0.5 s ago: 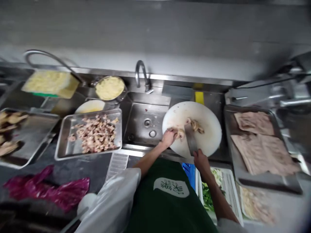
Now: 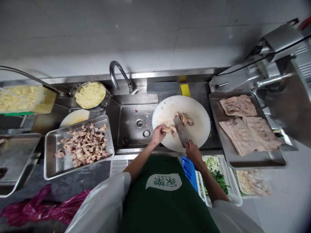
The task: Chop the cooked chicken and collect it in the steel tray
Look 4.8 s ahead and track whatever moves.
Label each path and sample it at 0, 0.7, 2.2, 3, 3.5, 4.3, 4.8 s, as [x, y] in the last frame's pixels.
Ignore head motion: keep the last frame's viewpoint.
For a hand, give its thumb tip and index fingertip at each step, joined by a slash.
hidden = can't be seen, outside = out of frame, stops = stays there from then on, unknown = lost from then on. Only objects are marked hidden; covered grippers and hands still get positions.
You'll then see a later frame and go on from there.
steel cleaver: [181, 131] [166, 121] [186, 120] [170, 117] [161, 134] [180, 127] [172, 117]
left hand: [166, 133]/[167, 129] [162, 134]/[161, 134] [173, 134]/[172, 132] [166, 111]/[168, 110] unknown
right hand: [186, 144]/[186, 144] [171, 133]/[171, 133] [187, 136]/[188, 136] [174, 132]/[173, 131] [169, 145]/[167, 141] [183, 140]/[182, 138] [176, 136]/[176, 135]

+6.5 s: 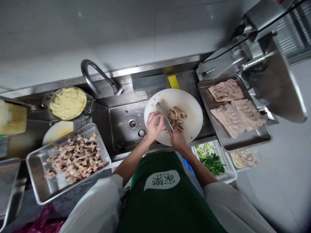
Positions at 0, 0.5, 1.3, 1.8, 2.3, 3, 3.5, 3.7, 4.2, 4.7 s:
steel cleaver: [165, 118] [166, 129] [166, 116] [176, 115] [162, 117] [159, 116] [157, 133] [162, 130] [175, 125] [171, 120]
cooked chicken strip: hidden hidden hidden hidden hidden hidden hidden [167, 107] [161, 124] [160, 124]
right hand: [171, 133]/[171, 131] [173, 142]/[172, 141] [170, 135]/[171, 134] [178, 131]/[179, 130] [167, 134]/[168, 133] [164, 131]/[164, 130] [165, 142]/[164, 140] [170, 142]/[169, 141] [180, 137]/[180, 135] [176, 132]/[178, 131]

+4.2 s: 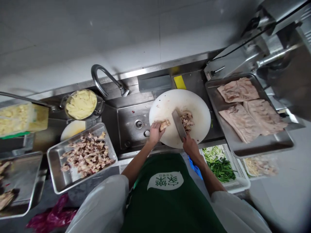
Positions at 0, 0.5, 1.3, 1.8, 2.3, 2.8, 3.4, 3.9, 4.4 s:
steel cleaver: [179, 126] [176, 121] [162, 119] [160, 117] [158, 119] [162, 136] [169, 130] [173, 124] [161, 116]
cooked chicken strip: [165, 125] [164, 124] [162, 127] [160, 126] [159, 129] hidden hidden hidden hidden
small cooked chicken piece: hidden hidden hidden hidden hidden hidden [183, 105] [162, 125] [160, 126]
left hand: [165, 128]/[163, 125] [164, 128]/[163, 126] [162, 130]/[162, 130] [161, 132]/[162, 131] [161, 134]/[162, 132] [184, 110]/[188, 108] [185, 110]/[187, 106] [160, 129]/[160, 128] [157, 130]/[158, 131]
right hand: [184, 139]/[185, 137] [181, 133]/[182, 133] [168, 130]/[169, 130] [166, 130]/[167, 130] [164, 131]/[166, 131] [170, 145]/[170, 143] [176, 142]/[176, 140] [179, 136]/[180, 135] [167, 128]/[168, 128]

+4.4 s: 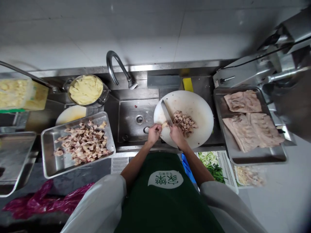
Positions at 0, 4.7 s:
left hand: [162, 128]/[162, 128] [187, 125]/[190, 121]

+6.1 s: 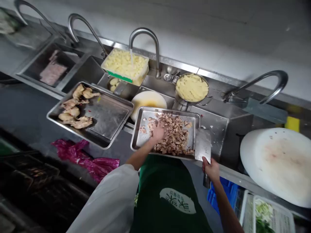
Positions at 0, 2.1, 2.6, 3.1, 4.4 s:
steel cleaver: [203, 146] hidden hidden [134, 125] [168, 155]
bunch of large cooked chicken pieces: [77, 120] [67, 118] [63, 116] [51, 105] [81, 101]
left hand: [167, 129]/[169, 126] [85, 127]/[82, 117] [80, 126]/[82, 118] [66, 110]/[75, 110] [91, 108]/[97, 100]

